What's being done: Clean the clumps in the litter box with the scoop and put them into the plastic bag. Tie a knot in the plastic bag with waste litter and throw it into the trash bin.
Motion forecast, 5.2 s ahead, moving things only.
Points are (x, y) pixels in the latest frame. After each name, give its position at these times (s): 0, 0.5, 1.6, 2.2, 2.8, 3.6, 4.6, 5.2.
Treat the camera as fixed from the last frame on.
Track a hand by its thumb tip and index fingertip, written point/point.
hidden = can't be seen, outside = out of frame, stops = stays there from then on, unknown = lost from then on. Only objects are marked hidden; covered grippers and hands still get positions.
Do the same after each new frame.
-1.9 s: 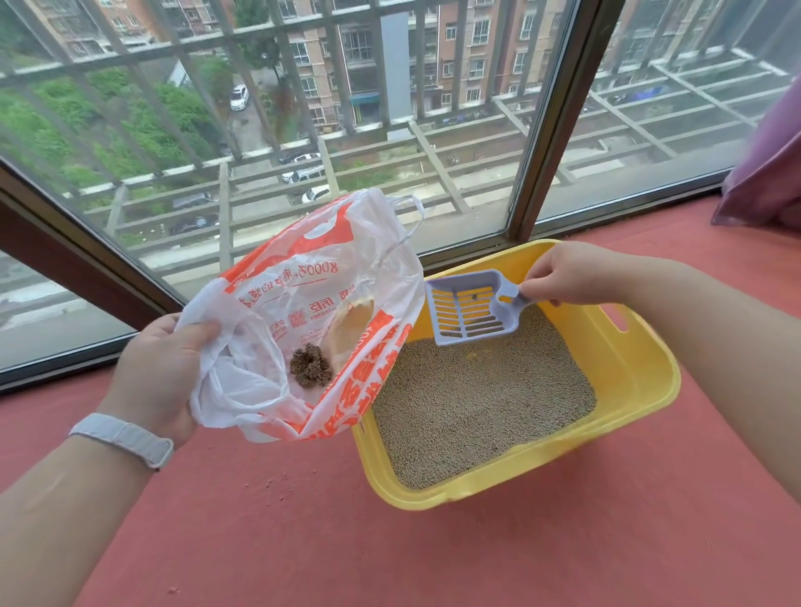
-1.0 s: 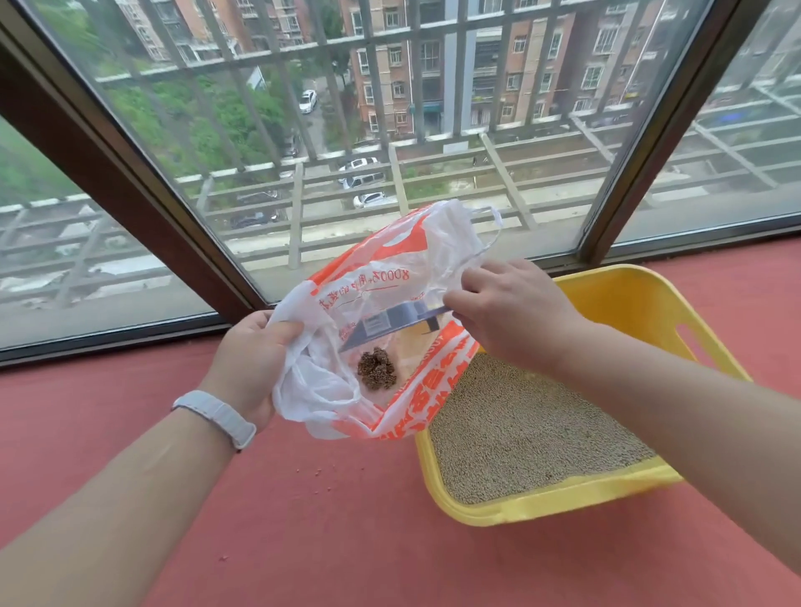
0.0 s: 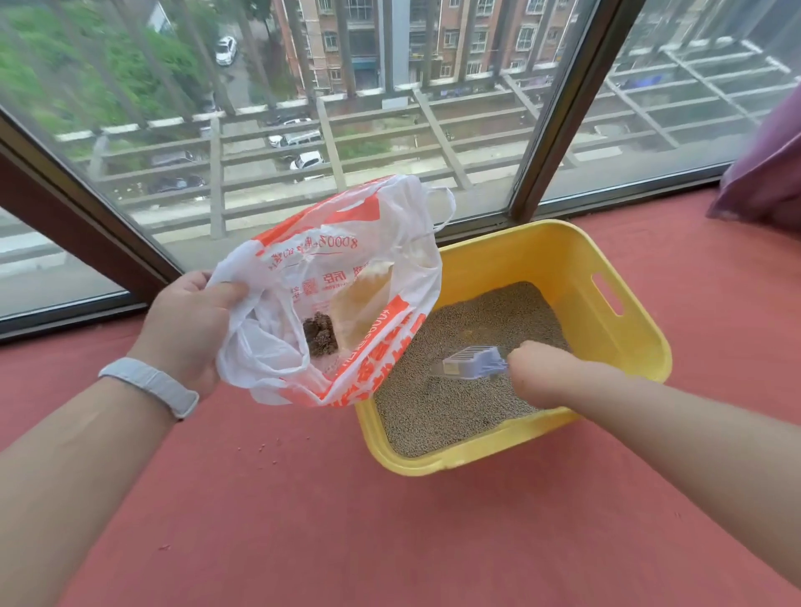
lavender plastic litter scoop: (486, 363) (470, 386) (490, 354) (490, 354) (490, 354) (490, 354) (490, 354) hidden
white plastic bag with orange print: (332, 294) (326, 290) (291, 248) hidden hidden hidden hidden hidden
left hand: (250, 290)/(251, 279) (232, 294)/(235, 281) (154, 273)/(180, 287) unknown
right hand: (532, 374)/(536, 391) (500, 409)/(497, 413) (413, 180)/(402, 193) unknown

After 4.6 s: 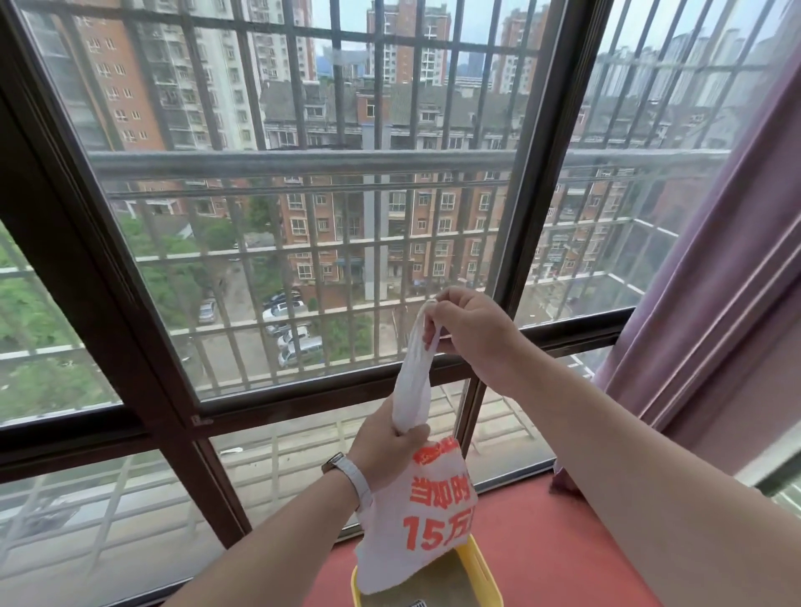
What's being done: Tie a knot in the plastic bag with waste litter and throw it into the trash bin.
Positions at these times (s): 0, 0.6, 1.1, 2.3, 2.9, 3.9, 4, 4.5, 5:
white plastic bag with orange print: (417, 494) (430, 453) (398, 502) (410, 484) (393, 485) (423, 454) (420, 453) (402, 444) (428, 443)
left hand: (425, 423)/(420, 402) (400, 348)/(418, 377) (427, 368)/(423, 387) (449, 392)/(436, 400) (418, 380)/(388, 394) (418, 341)/(423, 365) (417, 339)/(424, 362) (362, 346)/(369, 360) (343, 354)/(346, 371)
right hand: (432, 313)/(429, 321) (432, 315)/(432, 334) (452, 318)/(467, 343) (444, 367)/(445, 377) (393, 389)/(398, 392) (408, 369)/(411, 371) (416, 358)/(416, 368) (459, 337)/(459, 352) (482, 349)/(486, 361)

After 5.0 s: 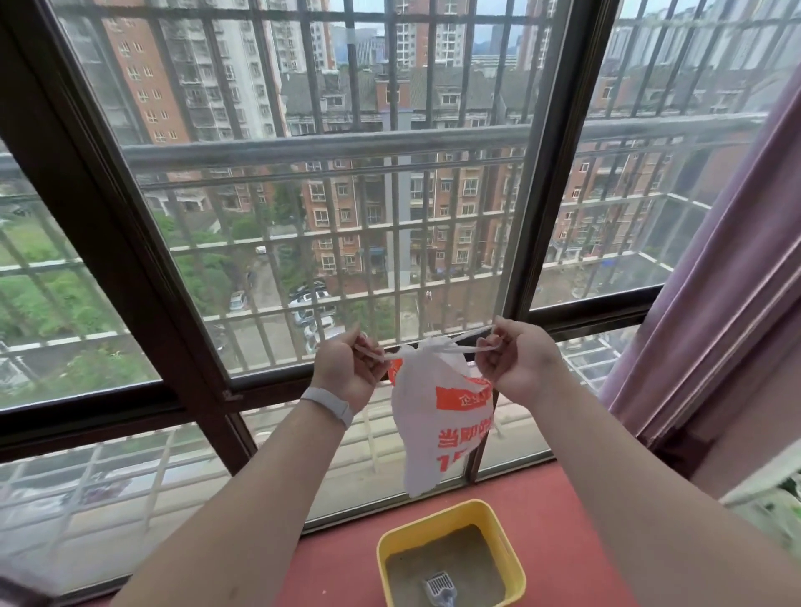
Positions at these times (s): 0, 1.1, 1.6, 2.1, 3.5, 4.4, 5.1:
white plastic bag with orange print: (441, 411) (424, 433) (433, 451) (405, 447) (206, 502) outside hidden
left hand: (358, 327)/(360, 341) (387, 345)/(399, 359) (425, 358)/(423, 354) (424, 341)/(418, 345) (150, 351)/(157, 358) unknown
right hand: (494, 321)/(497, 331) (500, 341)/(500, 351) (419, 339)/(412, 346) (390, 437)/(390, 374) (218, 466)/(225, 452) outside unknown

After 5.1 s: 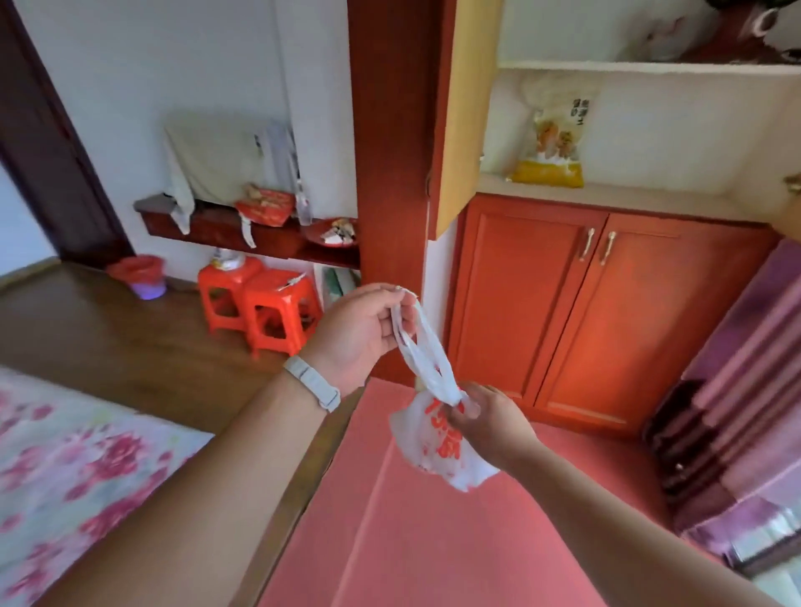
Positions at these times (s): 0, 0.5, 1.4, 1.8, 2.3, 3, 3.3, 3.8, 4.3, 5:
white plastic bag with orange print: (439, 434) (369, 375) (276, 312) (245, 290) (205, 257) (148, 248) (123, 228) (104, 227) (100, 222) (96, 217)
left hand: (400, 297)/(414, 302) (324, 253)/(330, 254) (198, 196)/(208, 196) (162, 177)/(170, 177) (150, 149)/(159, 149) (66, 153)/(74, 151) (37, 147)/(45, 146) (34, 138)/(42, 138) (36, 136)/(42, 135) (28, 142)/(30, 141)
right hand: (442, 406)/(448, 394) (378, 320)/(381, 320) (251, 255)/(257, 255) (220, 232)/(222, 233) (197, 200)/(199, 204) (119, 190)/(125, 194) unknown

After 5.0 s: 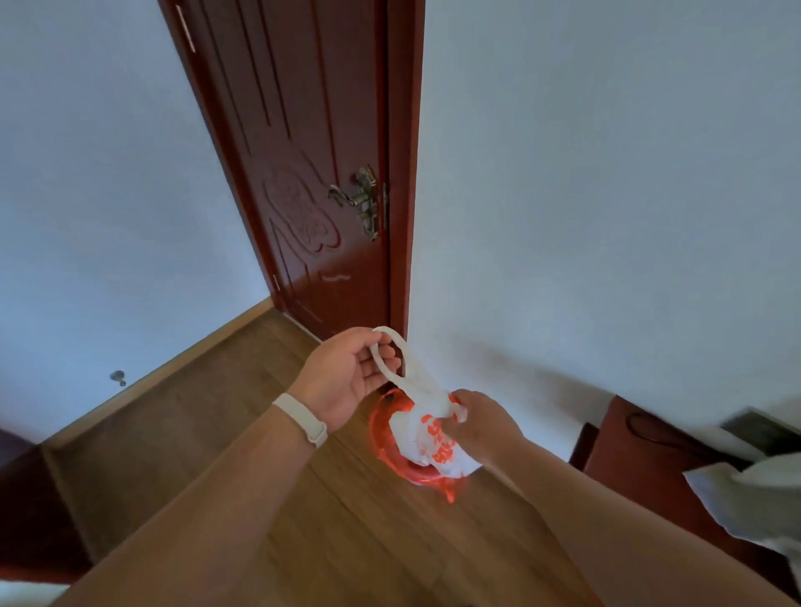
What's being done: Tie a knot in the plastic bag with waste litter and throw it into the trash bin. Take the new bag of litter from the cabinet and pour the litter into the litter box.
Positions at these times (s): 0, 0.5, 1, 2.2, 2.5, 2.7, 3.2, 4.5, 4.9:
left hand: (379, 338)/(391, 343) (408, 313)/(416, 316) (440, 322)/(444, 324) (422, 275)/(431, 267) (459, 302)/(469, 294) (490, 356)/(498, 352) outside unknown
right hand: (441, 417)/(445, 398) (434, 381)/(439, 370) (448, 378)/(455, 368) (460, 302)/(475, 303) (496, 338)/(514, 344) (543, 439)/(552, 446) unknown

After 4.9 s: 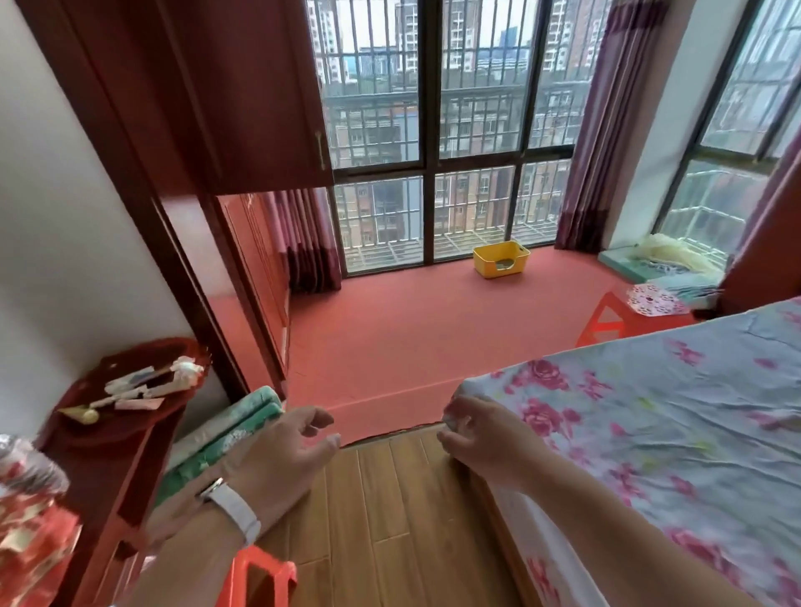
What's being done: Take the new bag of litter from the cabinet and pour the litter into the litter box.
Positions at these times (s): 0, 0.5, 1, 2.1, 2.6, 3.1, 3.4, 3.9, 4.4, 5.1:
left hand: (340, 439)/(336, 428) (403, 310)/(399, 305) (394, 259)/(394, 251) (418, 195)/(416, 198) (442, 189)/(442, 187) (404, 164)/(404, 168) (384, 166)/(382, 166) (357, 167)/(356, 165) (315, 162)/(315, 159) (231, 156)/(231, 155)
right hand: (437, 432)/(439, 412) (473, 308)/(473, 296) (437, 255)/(443, 250) (451, 208)/(456, 210) (472, 187)/(474, 188) (427, 172)/(428, 172) (405, 158)/(405, 158) (378, 155)/(377, 156) (333, 150)/(330, 150) (248, 145)/(243, 145)

